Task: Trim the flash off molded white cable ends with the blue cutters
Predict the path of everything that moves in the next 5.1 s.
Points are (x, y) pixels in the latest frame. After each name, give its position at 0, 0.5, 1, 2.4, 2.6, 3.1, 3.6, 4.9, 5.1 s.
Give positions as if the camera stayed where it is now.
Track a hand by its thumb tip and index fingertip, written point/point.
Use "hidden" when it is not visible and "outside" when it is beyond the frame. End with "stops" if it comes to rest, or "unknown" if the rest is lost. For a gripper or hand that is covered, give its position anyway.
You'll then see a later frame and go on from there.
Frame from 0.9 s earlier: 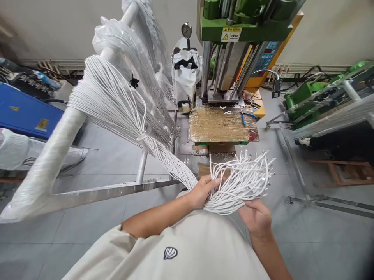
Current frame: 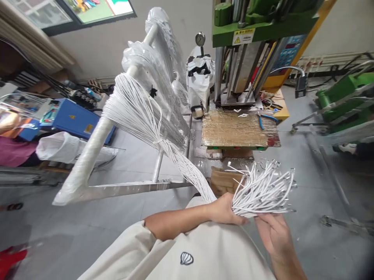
bundle of white cables: (192, 173) (190, 162) (191, 158) (180, 160) (180, 162) (186, 171) (187, 174) (178, 169) (178, 168)
left hand: (249, 225)/(246, 215) (229, 212)/(223, 212) (214, 217)/(214, 206) (201, 206)/(202, 205) (203, 208)/(203, 205) (204, 213)/(204, 210) (202, 218)/(201, 216) (194, 216)/(196, 217) (192, 215)/(195, 216)
right hand: (257, 206)/(257, 191) (228, 189)/(221, 188) (216, 188)/(214, 186) (245, 164)/(235, 155) (249, 167)/(239, 157) (271, 174)/(267, 169) (272, 185)/(267, 184) (233, 196)/(239, 181) (237, 196)/(238, 188)

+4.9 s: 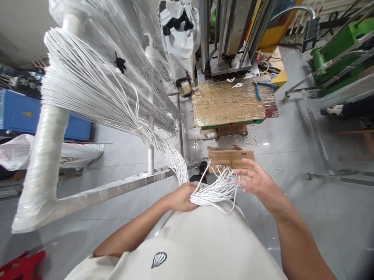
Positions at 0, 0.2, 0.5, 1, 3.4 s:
bundle of white cables: (173, 159) (172, 159) (176, 158) (175, 148) hidden
pair of loose white cables: (231, 210) (235, 206) (244, 218) (246, 204) outside
left hand: (199, 203)/(202, 204) (197, 202)/(200, 202) (202, 198)/(203, 198) (209, 192)/(213, 183) (243, 267)/(227, 247)
right hand: (240, 179)/(243, 160) (243, 177)/(242, 167) (239, 176)/(232, 183) (248, 176)/(248, 183) outside

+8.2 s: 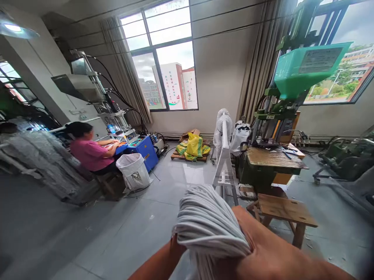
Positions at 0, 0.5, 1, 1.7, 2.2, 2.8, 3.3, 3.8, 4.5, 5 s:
bundle of white cables: (209, 224) (123, 267) outside outside outside outside outside outside (54, 215) (29, 197)
pair of loose white cables: hidden hidden (156, 231) (145, 244) (179, 226) (160, 237) (115, 246) (94, 232) (92, 177) (67, 170)
right hand: outside/(203, 261) (114, 250)/(109, 263) outside (152, 267)/outside (197, 208)/(186, 207) (171, 201)/(168, 200) (124, 215)/(128, 217) (108, 206)/(113, 214) (100, 171)/(95, 169) (71, 163)/(68, 164)

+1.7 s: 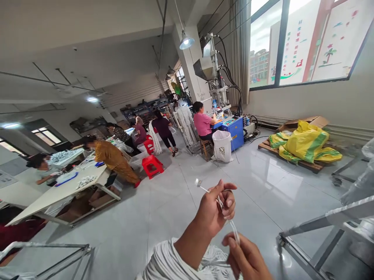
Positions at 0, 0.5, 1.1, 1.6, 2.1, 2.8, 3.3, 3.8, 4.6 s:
bundle of white cables: (167, 263) (201, 263) (186, 247) (167, 216) (168, 191) (187, 154) (181, 140) (175, 131) (175, 122)
pair of loose white cables: (229, 218) (268, 238) (245, 228) (209, 197) (200, 177) (203, 140) (194, 131) (186, 126) (180, 120)
left hand: (222, 179)/(236, 189) (284, 215)/(303, 259) (258, 205)/(261, 216) (217, 181)/(218, 190) (207, 164)/(208, 171) (205, 137)/(206, 139) (195, 130)/(197, 130) (187, 124)/(189, 126) (181, 120)/(181, 120)
right hand: (229, 240)/(222, 246) (305, 243)/(280, 222) (267, 204)/(262, 199) (218, 181)/(219, 184) (210, 166)/(210, 173) (208, 138)/(206, 136) (196, 128)/(195, 128) (189, 123)/(189, 123) (182, 118)/(181, 119)

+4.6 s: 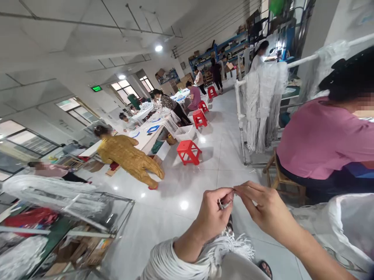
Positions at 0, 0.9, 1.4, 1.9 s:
bundle of white cables: (169, 263) (180, 134) (189, 115) (192, 106)
pair of loose white cables: (225, 202) (204, 124) (210, 107) (214, 94)
left hand: (231, 201)/(224, 208) (206, 125)/(204, 124) (212, 102)/(209, 107) (207, 91)/(209, 96)
right hand: (240, 193)/(231, 192) (210, 121)/(208, 120) (214, 105)/(212, 106) (218, 94)/(219, 98)

